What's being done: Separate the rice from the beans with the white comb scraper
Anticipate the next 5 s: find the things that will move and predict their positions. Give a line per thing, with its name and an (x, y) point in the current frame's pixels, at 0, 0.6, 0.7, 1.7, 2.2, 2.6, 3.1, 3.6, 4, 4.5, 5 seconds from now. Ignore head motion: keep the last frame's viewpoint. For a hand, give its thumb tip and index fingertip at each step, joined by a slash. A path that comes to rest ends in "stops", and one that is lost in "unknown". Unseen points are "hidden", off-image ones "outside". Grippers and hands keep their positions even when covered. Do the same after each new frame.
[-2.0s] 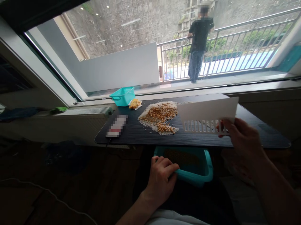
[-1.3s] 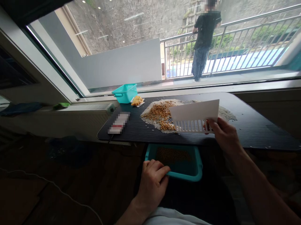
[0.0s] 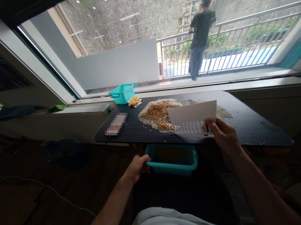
white slotted comb scraper: (193, 118) (183, 126) (191, 118) (179, 116) (173, 116) (171, 117) (172, 117) (157, 120) (158, 125) (172, 125) (191, 115)
teal plastic tub with dark beans: (171, 159) (157, 162) (158, 162) (160, 162) (158, 161) (158, 161) (158, 161) (152, 161) (147, 160) (156, 161) (161, 162)
left hand: (152, 156)/(148, 158) (139, 159)/(134, 165) (139, 159)/(133, 165) (141, 157)/(136, 163) (138, 157)/(133, 164) (138, 157)/(133, 164) (138, 157)/(132, 165) (131, 158)/(126, 166) (126, 158)/(122, 167) (135, 157)/(130, 165) (141, 156)/(135, 164)
right hand: (207, 121)/(206, 123) (194, 131)/(193, 132) (198, 124)/(199, 128) (188, 120)/(189, 125) (182, 119)/(184, 125) (180, 120)/(181, 126) (179, 120)/(181, 127) (166, 124)/(168, 128) (166, 129)/(167, 133) (180, 130)/(181, 134) (197, 121)/(198, 127)

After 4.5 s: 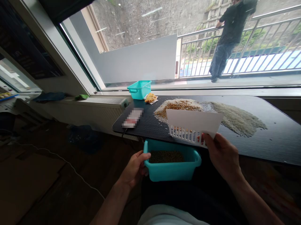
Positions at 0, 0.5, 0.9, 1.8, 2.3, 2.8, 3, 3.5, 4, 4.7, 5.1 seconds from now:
white slotted comb scraper: (193, 127) (217, 119) (209, 121) (204, 133) (167, 122) (199, 119) (215, 124) (207, 124) (198, 124) (172, 125) (213, 126)
teal plastic tub with dark beans: (172, 161) (177, 163) (176, 163) (179, 163) (161, 159) (172, 163) (185, 166) (190, 168) (190, 168) (176, 163) (193, 168)
left hand: (151, 153)/(145, 160) (157, 153)/(150, 159) (157, 153)/(150, 159) (158, 152)/(149, 159) (140, 149)/(132, 157) (151, 150)/(141, 159) (162, 151)/(153, 158) (166, 152)/(156, 160) (166, 152)/(156, 160) (155, 150)/(145, 158) (169, 153)/(160, 159)
right hand: (203, 133)/(203, 137) (224, 126)/(224, 133) (216, 127)/(215, 131) (214, 140)/(211, 141) (178, 126)/(178, 132) (207, 127)/(206, 131) (227, 131)/(225, 135) (218, 131)/(215, 134) (210, 131)/(207, 135) (184, 130)/(182, 134) (223, 135)/(223, 136)

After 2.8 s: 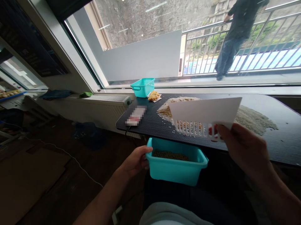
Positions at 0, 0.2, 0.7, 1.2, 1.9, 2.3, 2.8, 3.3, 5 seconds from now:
white slotted comb scraper: (205, 118) (222, 123) (213, 123) (204, 123) (176, 124) (220, 125) (238, 122) (236, 123) (227, 128)
teal plastic tub with dark beans: (176, 161) (190, 166) (194, 167) (194, 167) (180, 162) (198, 168) (203, 170) stops
left hand: (154, 148)/(144, 157) (166, 150)/(156, 156) (169, 151)/(160, 158) (170, 150)/(159, 158) (158, 148)/(149, 156) (173, 151)/(163, 157) (177, 152)/(168, 159) stops
right hand: (214, 126)/(212, 131) (235, 130)/(233, 134) (225, 131)/(221, 134) (216, 130)/(213, 134) (189, 128)/(187, 132) (230, 134)/(230, 135) (248, 132)/(246, 133) (243, 132)/(244, 137) (238, 135)/(236, 134)

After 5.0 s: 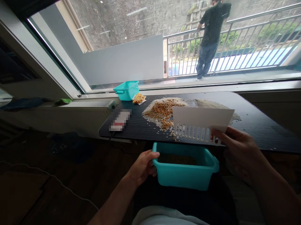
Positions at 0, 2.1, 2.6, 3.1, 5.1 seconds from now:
white slotted comb scraper: (202, 124) (198, 125) (195, 126) (197, 127) hidden

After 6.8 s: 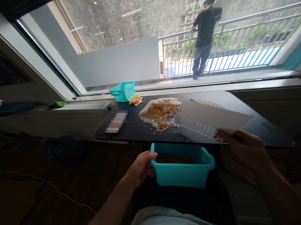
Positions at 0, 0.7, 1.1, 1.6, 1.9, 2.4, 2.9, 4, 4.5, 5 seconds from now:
white slotted comb scraper: (213, 121) (198, 116) (203, 116) (208, 122) (197, 125) (180, 128) (198, 113) (195, 116) (191, 118) (189, 118)
right hand: (218, 132)/(219, 134) (201, 123)/(203, 126) (205, 125)/(207, 128) (215, 131)/(218, 131) unknown

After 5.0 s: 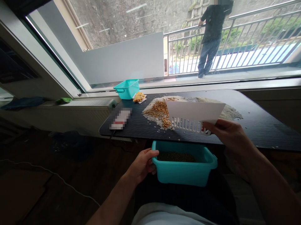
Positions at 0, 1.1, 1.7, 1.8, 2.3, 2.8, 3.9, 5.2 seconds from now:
white slotted comb scraper: (195, 117) (188, 125) (190, 122) (200, 118) (190, 116) (190, 118) (200, 130) (188, 119)
teal plastic tub with dark beans: (183, 163) (183, 163) (184, 163) (183, 163) (183, 163) (183, 163) (181, 163) (171, 160)
left hand: (159, 150)/(151, 158) (161, 150)/(151, 159) (160, 151)/(151, 158) (159, 151)/(151, 158) (159, 151)/(151, 158) (159, 151)/(150, 159) (158, 149)/(149, 158) (149, 149)/(141, 159)
right hand: (202, 123)/(204, 127) (198, 132)/(197, 132) (196, 130)/(197, 132) (205, 127)/(206, 130) (196, 123)/(196, 126) (196, 125)/(197, 128) (209, 136)/(209, 137) (192, 127)/(195, 131)

